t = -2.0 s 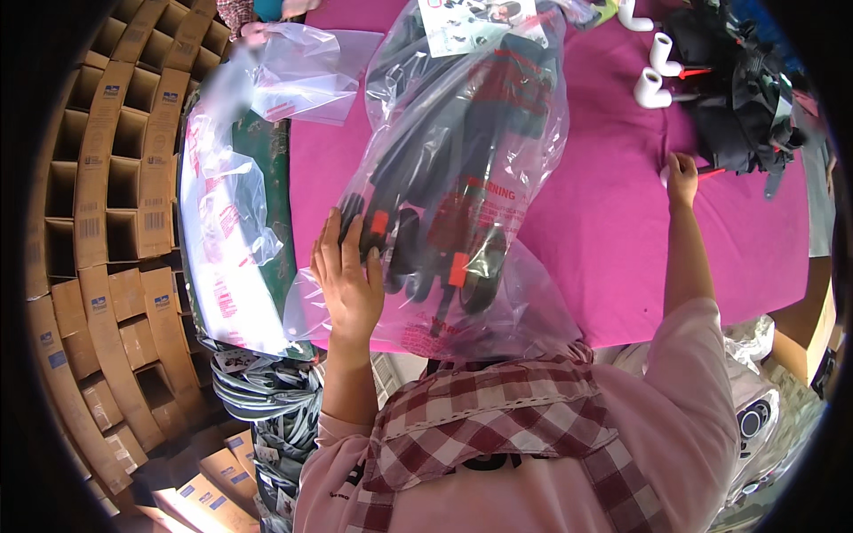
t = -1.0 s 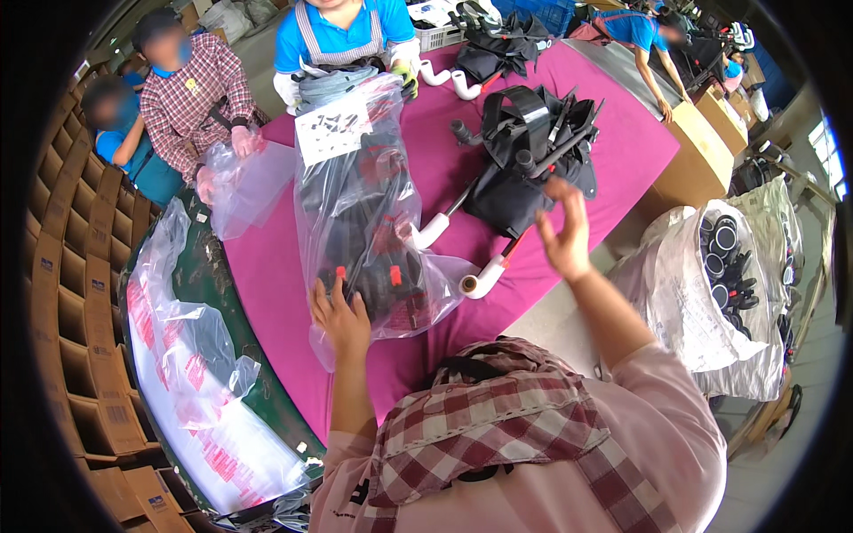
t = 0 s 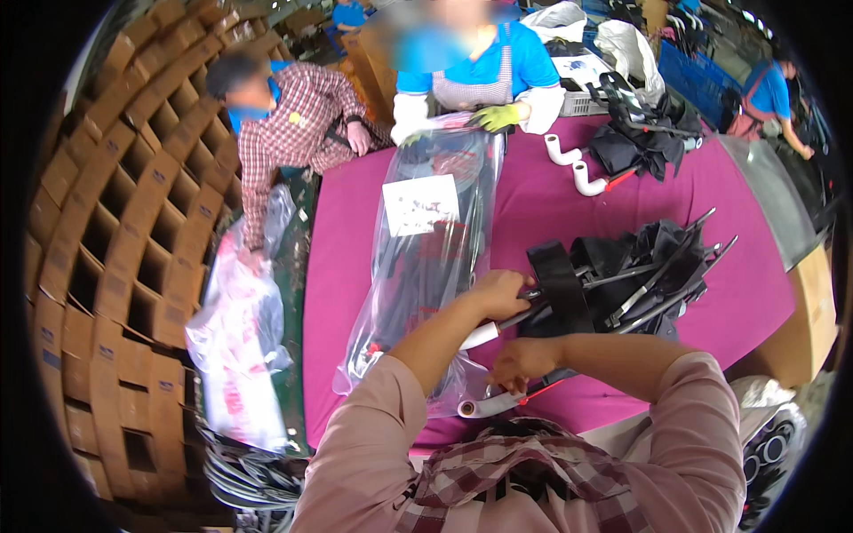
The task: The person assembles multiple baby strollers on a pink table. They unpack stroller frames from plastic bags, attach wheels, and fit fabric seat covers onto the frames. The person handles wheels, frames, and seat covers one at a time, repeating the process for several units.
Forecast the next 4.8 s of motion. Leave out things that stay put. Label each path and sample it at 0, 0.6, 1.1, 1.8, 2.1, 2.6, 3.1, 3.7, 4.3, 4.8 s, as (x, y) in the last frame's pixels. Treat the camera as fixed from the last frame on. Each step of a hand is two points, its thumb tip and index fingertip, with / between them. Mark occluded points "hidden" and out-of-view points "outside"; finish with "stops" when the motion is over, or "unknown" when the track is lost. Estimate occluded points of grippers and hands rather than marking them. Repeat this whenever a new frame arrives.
black stroller frame with white handles: (606, 286) (610, 327) (608, 325) (611, 318) (612, 317) (608, 324) (617, 347) (557, 374) (580, 295) (505, 274)
left hand: (524, 304)/(525, 284) (526, 335)/(532, 331) (515, 358)/(532, 349) (505, 334)/(503, 308) (517, 402)/(518, 385) (504, 382)/(501, 379) (460, 349)/(443, 350) (397, 368)/(421, 367) (477, 330)/(491, 333) (406, 395)/(416, 393)
right hand: (487, 384)/(509, 391) (508, 409)/(515, 406) (500, 438)/(505, 432) (526, 410)/(530, 404) (674, 300)/(681, 295) (692, 305)/(692, 308) (718, 368)/(717, 371) (659, 397)/(653, 402) (662, 365)/(661, 371) (521, 356)/(534, 346)

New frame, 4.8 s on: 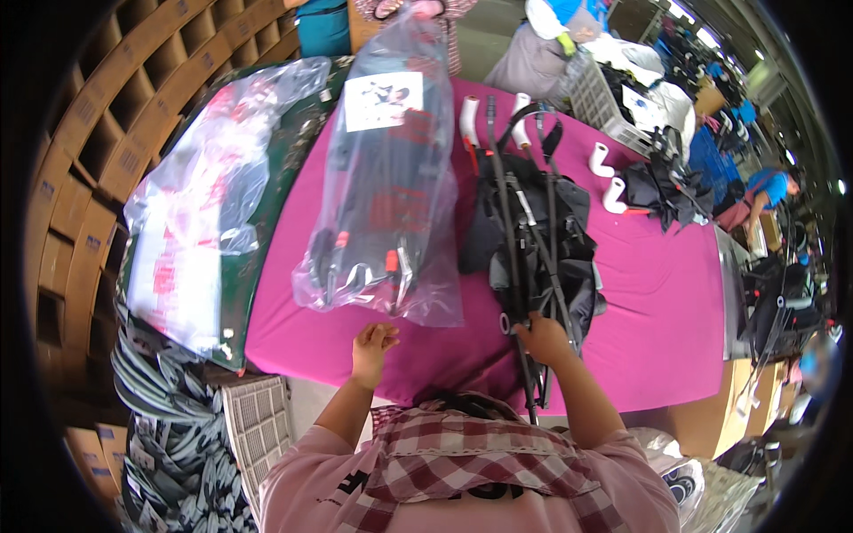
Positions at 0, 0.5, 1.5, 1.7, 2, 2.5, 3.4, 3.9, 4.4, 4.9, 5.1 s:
black stroller frame with white handles: (530, 240) (526, 261) stops
grey-green fabric canopy with tag: hidden (147, 392) (126, 380) (80, 362) (223, 236) (469, 323) (458, 315) (483, 305) (493, 288) (567, 195) (554, 207)
left hand: (381, 325)/(391, 326) (304, 449)/(280, 444) (147, 380)/(147, 383) (109, 362)/(102, 351) (198, 415)/(174, 367) (334, 317)/(337, 319) (335, 329)/(318, 309) (370, 275)/(390, 273) (422, 293)/(399, 290) (497, 197)/(478, 164) (506, 206)/(499, 176)
right hand: (517, 324)/(527, 319) (373, 405)/(374, 397) (281, 427)/(285, 422) (264, 417)/(267, 410) (444, 285)/(414, 267) (603, 406)/(588, 374) (573, 375)/(551, 356) (536, 393)/(524, 377) (557, 317)/(574, 308) (616, 230)/(635, 208) (590, 225)/(596, 203)

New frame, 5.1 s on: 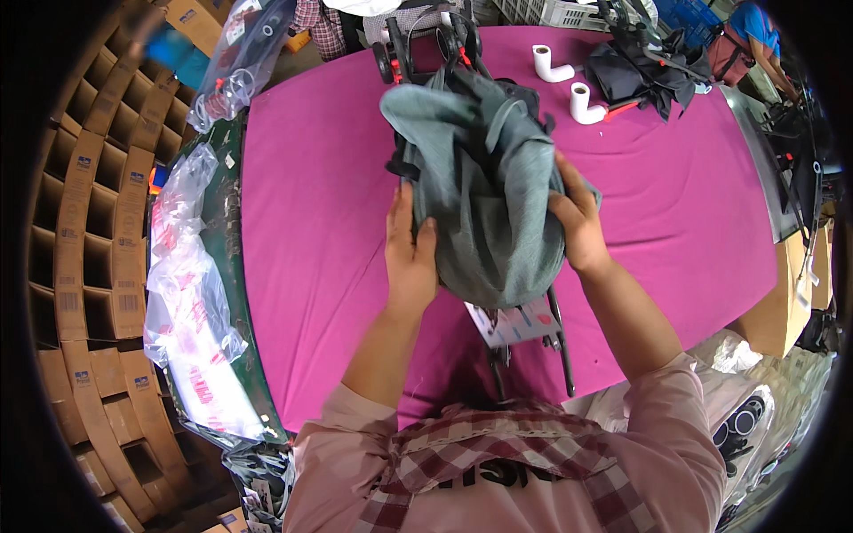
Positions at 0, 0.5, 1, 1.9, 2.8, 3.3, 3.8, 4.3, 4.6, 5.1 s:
black stroller frame with white handles: (520, 326) (520, 326) (520, 326) (520, 326) (520, 326) (520, 326) (520, 326) (520, 326) (520, 326) (454, 255)
grey-green fabric canopy with tag: (486, 193) (451, 100) (456, 93) stops
black double wheel with red clip: hidden hidden hidden (748, 435) (753, 396) (748, 414) (611, 445) (578, 377) (588, 368) (505, 378)
black double wheel with red clip: hidden hidden hidden hidden (739, 396) (740, 425) (565, 471) (511, 368) (509, 359) (436, 371)
left hand: (425, 220)/(402, 184) (401, 109)/(386, 93) (434, 306)/(431, 284) (618, 436)/(626, 425) (631, 445)/(637, 430) (584, 446)/(591, 429) (551, 466)/(571, 464) (492, 389)/(468, 374) (497, 375)/(464, 357) (426, 375)/(398, 357)
right hand: (551, 193)/(554, 149) (481, 54)/(485, 35) (618, 312)/(622, 305) (710, 443)/(717, 443) (738, 391)/(738, 395) (738, 419)/(736, 417) (634, 434)/(616, 412) (544, 397)/(549, 374) (589, 378)/(601, 341) (508, 392)/(521, 355)

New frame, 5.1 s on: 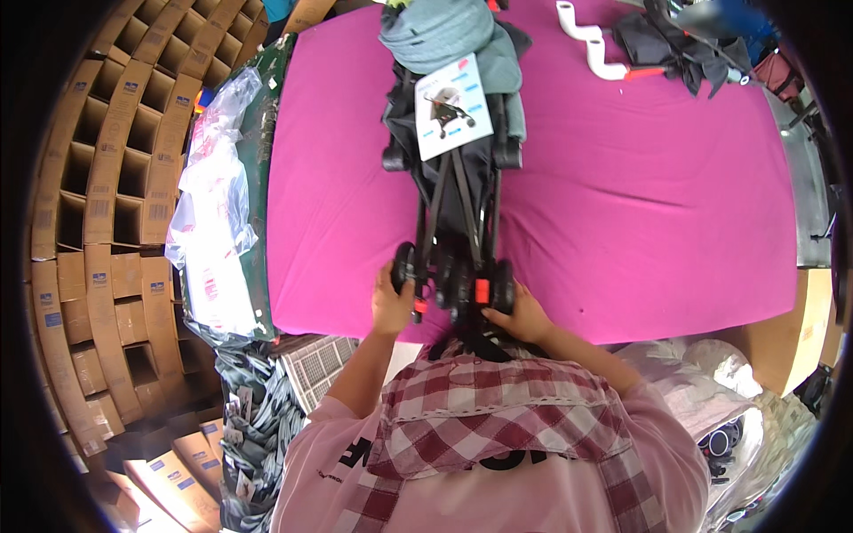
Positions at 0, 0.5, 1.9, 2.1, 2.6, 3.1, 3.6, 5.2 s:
clear plastic bag with red print: (213, 220) (213, 220) (281, 245) (303, 228) (310, 268) (327, 398) (364, 449) (363, 397)
crumpled clear plastic bag with red print: (220, 140) (220, 140) (231, 245) (192, 180) (215, 188) stops
left hand: (414, 281)/(391, 260) (368, 229)/(343, 203) (254, 271)/(250, 262) (207, 205)/(190, 197) (282, 297)/(278, 283) (311, 419)/(297, 412) (369, 441)/(335, 441) (346, 454)/(325, 433)
right hand: (488, 312)/(511, 283) (538, 293)/(579, 270) (355, 242)/(362, 244) (375, 253)/(380, 251) (374, 206)/(392, 185) (336, 378)/(331, 377) (323, 408)/(330, 406) (331, 363)/(314, 339)

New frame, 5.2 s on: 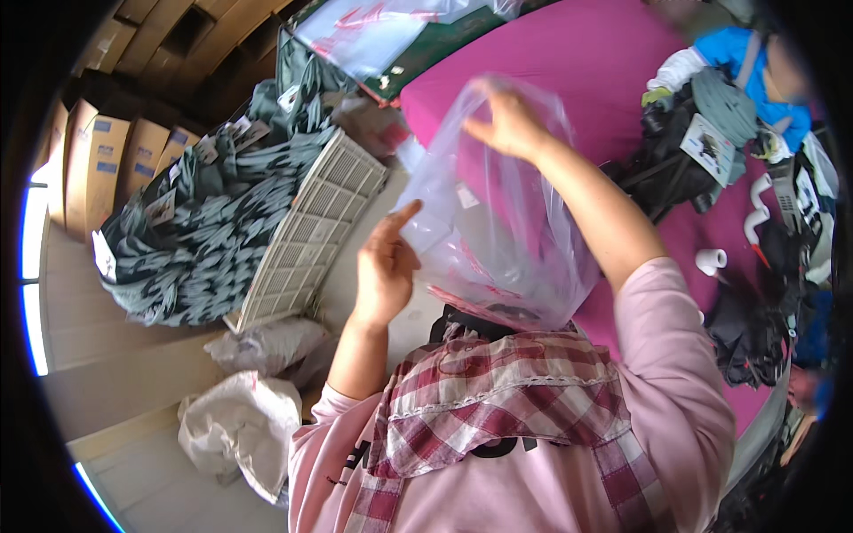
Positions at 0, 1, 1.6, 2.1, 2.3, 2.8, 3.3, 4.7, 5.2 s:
black stroller frame with white handles: (669, 160) (669, 160) (669, 160) (669, 160) (657, 138) (635, 143) (654, 129) (610, 78) (610, 78)
black double wheel with red clip: (627, 235) (627, 235) (627, 235) (627, 235) (597, 198) (556, 108) stops
black double wheel with red clip: (598, 191) (598, 191) (598, 191) (576, 144) (559, 62) stops
clear plastic bag with red print: (500, 213) (521, 204) (595, 167) (590, 153) (596, 158) (582, 167) (600, 163) (574, 78) (574, 78)
black stroller frame with white handles: (746, 326) (746, 326) (746, 326) (746, 326) (746, 326) (746, 326) (746, 326) (729, 331) (726, 337)
left hand: (393, 253)/(406, 209) (510, 146)/(512, 123) (663, 60)/(661, 60) (573, 102)/(561, 103) (630, 69)/(620, 71) (611, 66)/(602, 56) (519, 69)/(516, 58) (764, 301)/(770, 297) (729, 310)/(727, 302)
right hand: (480, 162)/(482, 131) (569, 299)/(572, 295) (712, 185)/(714, 183) (672, 235)/(639, 229) (632, 210)/(617, 209) (667, 227)/(648, 219) (698, 212)/(687, 217) (660, 283)/(654, 289) (661, 331)/(662, 337)

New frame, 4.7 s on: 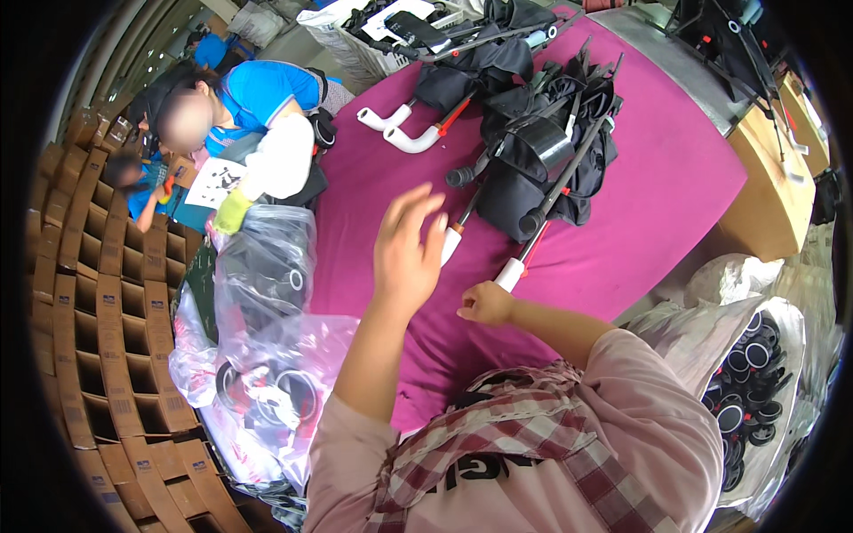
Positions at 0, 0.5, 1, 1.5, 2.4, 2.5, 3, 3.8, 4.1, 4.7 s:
black stroller frame with white handles: (544, 157) (538, 195) (522, 221) (531, 226) (528, 230) (523, 219) (513, 215) (509, 218) (485, 207) (473, 249)
left hand: (442, 221)/(439, 202) (473, 255)/(465, 255) (476, 321)/(474, 305) (482, 332)/(487, 325) (466, 333)/(473, 328) (457, 314)/(460, 301) (432, 376)/(418, 363) (369, 346)/(366, 344) (398, 343)/(390, 339) (356, 360)/(351, 362)
right hand: (458, 314)/(469, 313) (482, 370)/(491, 367) (484, 385)/(489, 377) (493, 389)/(496, 384) (479, 385)/(485, 379) (469, 368)/(475, 363) (411, 326)/(412, 320) (598, 171)/(605, 180) (568, 264)/(583, 268) (465, 379)/(492, 372)

